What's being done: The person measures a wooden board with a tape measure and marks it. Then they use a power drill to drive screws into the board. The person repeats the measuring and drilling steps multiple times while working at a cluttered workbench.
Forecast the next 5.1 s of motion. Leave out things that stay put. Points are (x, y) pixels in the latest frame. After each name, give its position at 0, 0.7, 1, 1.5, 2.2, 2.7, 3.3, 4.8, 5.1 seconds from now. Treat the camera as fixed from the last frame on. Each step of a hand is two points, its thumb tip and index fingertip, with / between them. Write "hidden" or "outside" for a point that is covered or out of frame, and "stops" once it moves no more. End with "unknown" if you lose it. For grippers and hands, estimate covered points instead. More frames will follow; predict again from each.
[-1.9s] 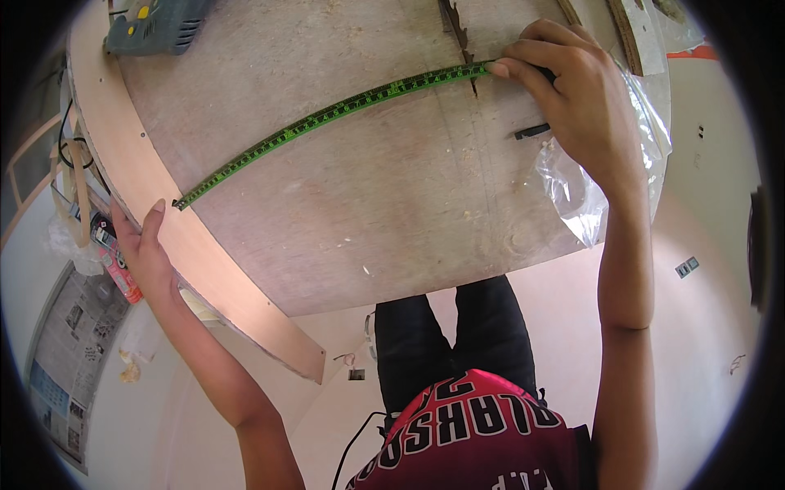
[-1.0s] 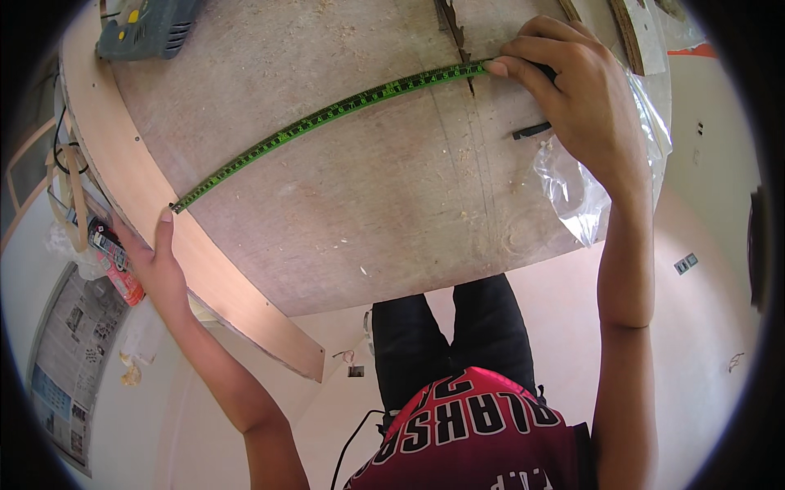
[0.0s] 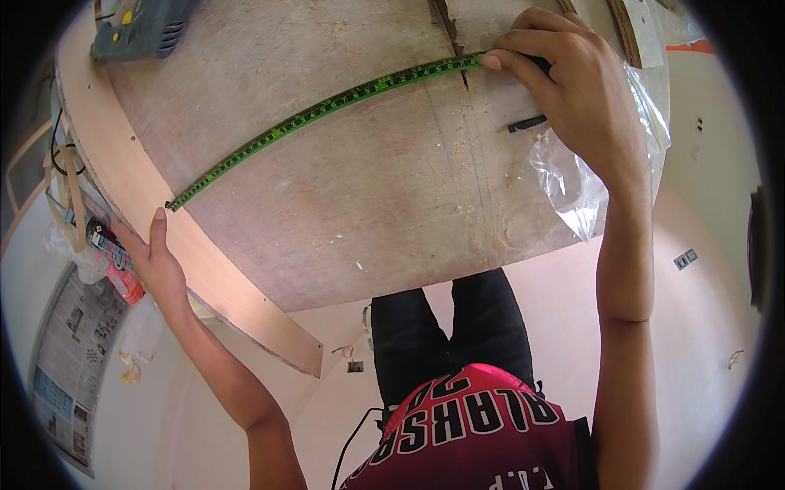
green tape measure with black case: (343, 99) (290, 40) (295, 18) (298, 14) (303, 20) (333, 17) (322, 11) (300, 32) (298, 42)
long L-shaped wooden fence board: (145, 196) (140, 178) stops
left hand: (156, 208)/(122, 202) (119, 185)/(93, 170) (114, 151)/(107, 127) (123, 136)/(123, 114) (123, 143)/(127, 132) (126, 143)/(131, 133) (119, 130)/(123, 117) (125, 161)/(131, 138) (69, 173)/(57, 145)
right hand: (497, 75)/(508, 57) outside outside outside outside outside/(510, 9) outside outside outside

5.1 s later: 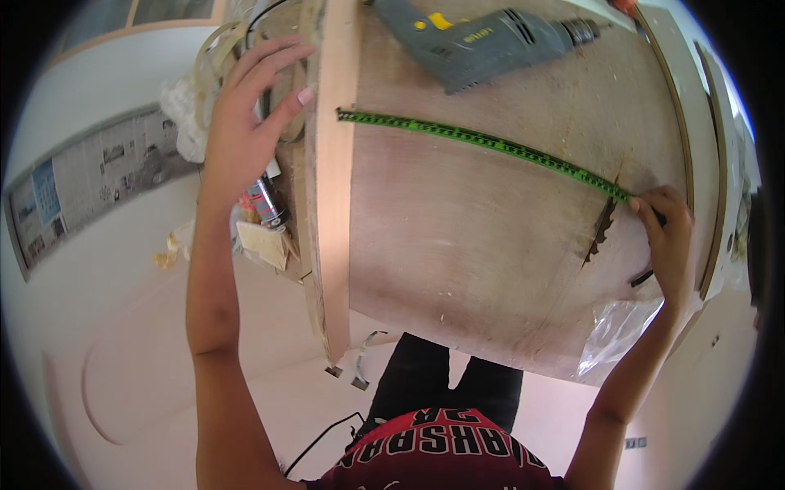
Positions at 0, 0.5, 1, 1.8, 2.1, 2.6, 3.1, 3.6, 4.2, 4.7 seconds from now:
green tape measure with black case: (509, 148) (576, 120) (668, 161) (648, 182) (648, 182) (648, 182) (648, 182) (648, 182) (660, 179) (547, 174)
long L-shaped wooden fence board: (332, 141) (332, 141) (332, 141) (326, 154) (328, 155) (322, 157) (317, 160) (326, 148) stops
left hand: (310, 91)/(313, 52) (316, 329)/(271, 298) (349, 352)/(302, 307) (333, 293)/(334, 291) (332, 293)/(332, 293) (332, 296)/(333, 293) (331, 296)/(332, 293) (315, 290)/(324, 291) (297, 255)/(286, 227) (385, 145)/(404, 121)
right hand: (638, 203)/(645, 203) (652, 233)/(654, 233) (653, 265)/(661, 273) (320, 113)/(374, 54) (334, 118)/(385, 54) (332, 120)/(381, 53) (324, 121)/(377, 56) (557, 232)/(608, 212) (637, 329)/(662, 303) (649, 254)/(654, 229)

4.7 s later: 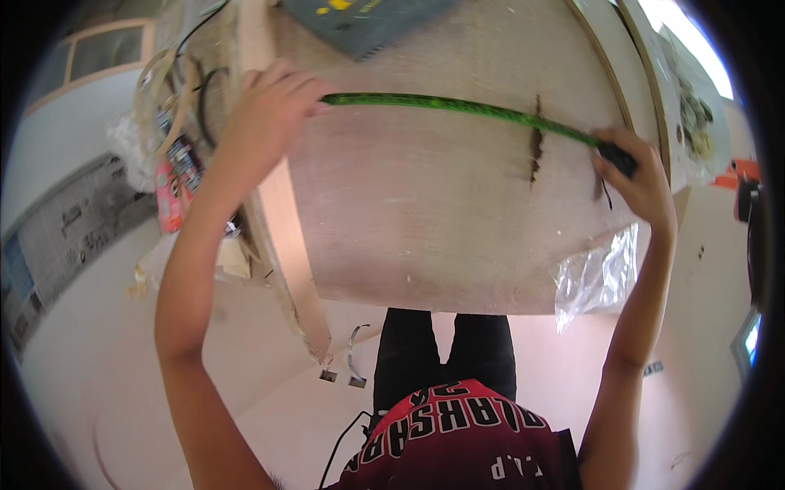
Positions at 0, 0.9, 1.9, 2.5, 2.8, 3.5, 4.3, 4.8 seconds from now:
green tape measure with black case: (478, 109) (465, 92) (446, 94) (447, 93) (449, 93) (460, 91) stops
long L-shaped wooden fence board: (270, 171) (270, 171) (273, 123) (274, 122) (277, 122) (273, 120) (274, 128) (275, 126)
left hand: (314, 112)/(327, 87) (281, 92)/(299, 78) (276, 87)/(243, 55) (275, 89)/(248, 53) (275, 90)/(248, 54) (267, 86)/(236, 55) (268, 99)/(239, 70) (267, 100)/(241, 72)
right hand: (601, 158)/(600, 135) (574, 127)/(575, 114) (581, 125)/(580, 116) (580, 127)/(579, 119) (581, 126)/(580, 118) (572, 120)/(575, 114) (575, 125)/(576, 120) (579, 125)/(577, 122)

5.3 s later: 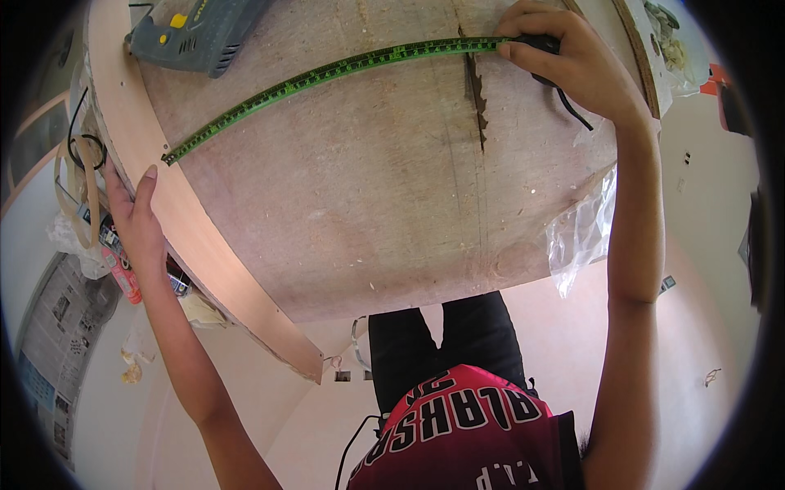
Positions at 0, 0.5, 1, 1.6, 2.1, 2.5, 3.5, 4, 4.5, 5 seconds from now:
green tape measure with black case: (356, 62) (357, 63) (357, 63) (372, 61) (384, 59) (386, 59) (384, 60) (381, 61) (387, 61) (403, 64)
left hand: (149, 167)/(119, 148) (150, 170)/(118, 149) (150, 169)/(118, 148) (146, 171)/(117, 157) (144, 172)/(115, 156) (144, 174)/(114, 156) (144, 172)/(115, 155) (144, 173)/(115, 158) (144, 174)/(113, 154) (139, 184)/(106, 174)
right hand: (514, 52)/(511, 46) (511, 48)/(504, 39) (510, 52)/(497, 38) (515, 51)/(502, 42) (513, 54)/(503, 40) (515, 55)/(502, 43) (512, 57)/(501, 45) (510, 56)/(502, 46) (511, 56)/(505, 45) (518, 69)/(504, 47)

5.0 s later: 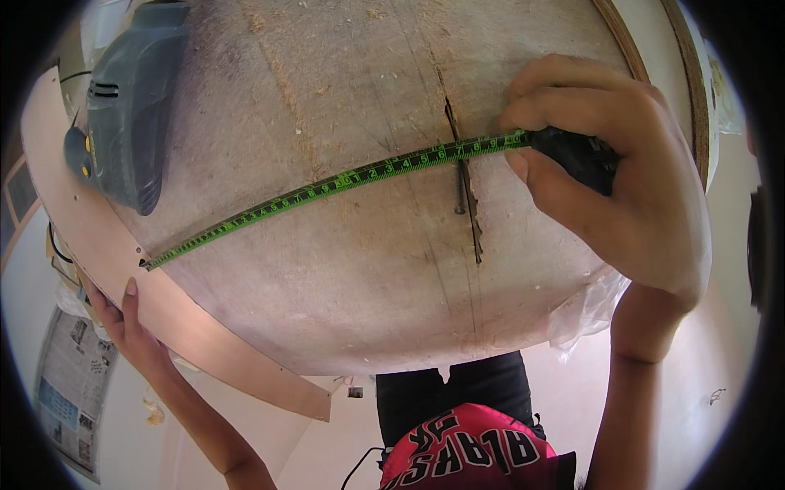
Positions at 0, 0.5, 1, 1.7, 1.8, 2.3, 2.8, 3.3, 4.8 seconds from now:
green tape measure with black case: (362, 175) (363, 177) (362, 174) (344, 241) (345, 262) (368, 298) (357, 260) (353, 249) (348, 250)
right hand: (537, 169)/(519, 132) (534, 181)/(518, 128) (526, 188)/(511, 127) (577, 220)/(567, 181) (573, 244)/(564, 206) (536, 273)/(538, 249) (526, 254)/(526, 234) (526, 256)/(525, 228) (539, 210)/(542, 184)

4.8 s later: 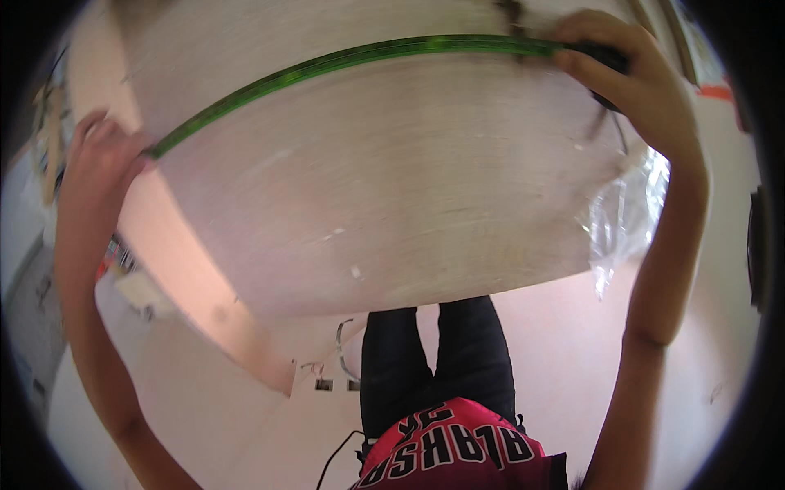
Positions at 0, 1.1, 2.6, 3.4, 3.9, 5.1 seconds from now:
green tape measure with black case: (374, 51) outside outside outside (369, 70) (405, 49)
long L-shaped wooden fence board: (110, 110) (203, 188) (211, 187) (205, 179) (117, 119) (117, 119)
left hand: (134, 161)/(138, 136) (225, 321)/(230, 309) (226, 321)/(228, 307) (221, 327)/(221, 313) (134, 256)/(103, 216) (137, 151)/(143, 127)
right hand: (563, 63)/(561, 50) (634, 92)/(621, 79) (631, 88)/(620, 77) (638, 98)/(626, 84) (614, 136)/(610, 126) (578, 68)/(569, 61)

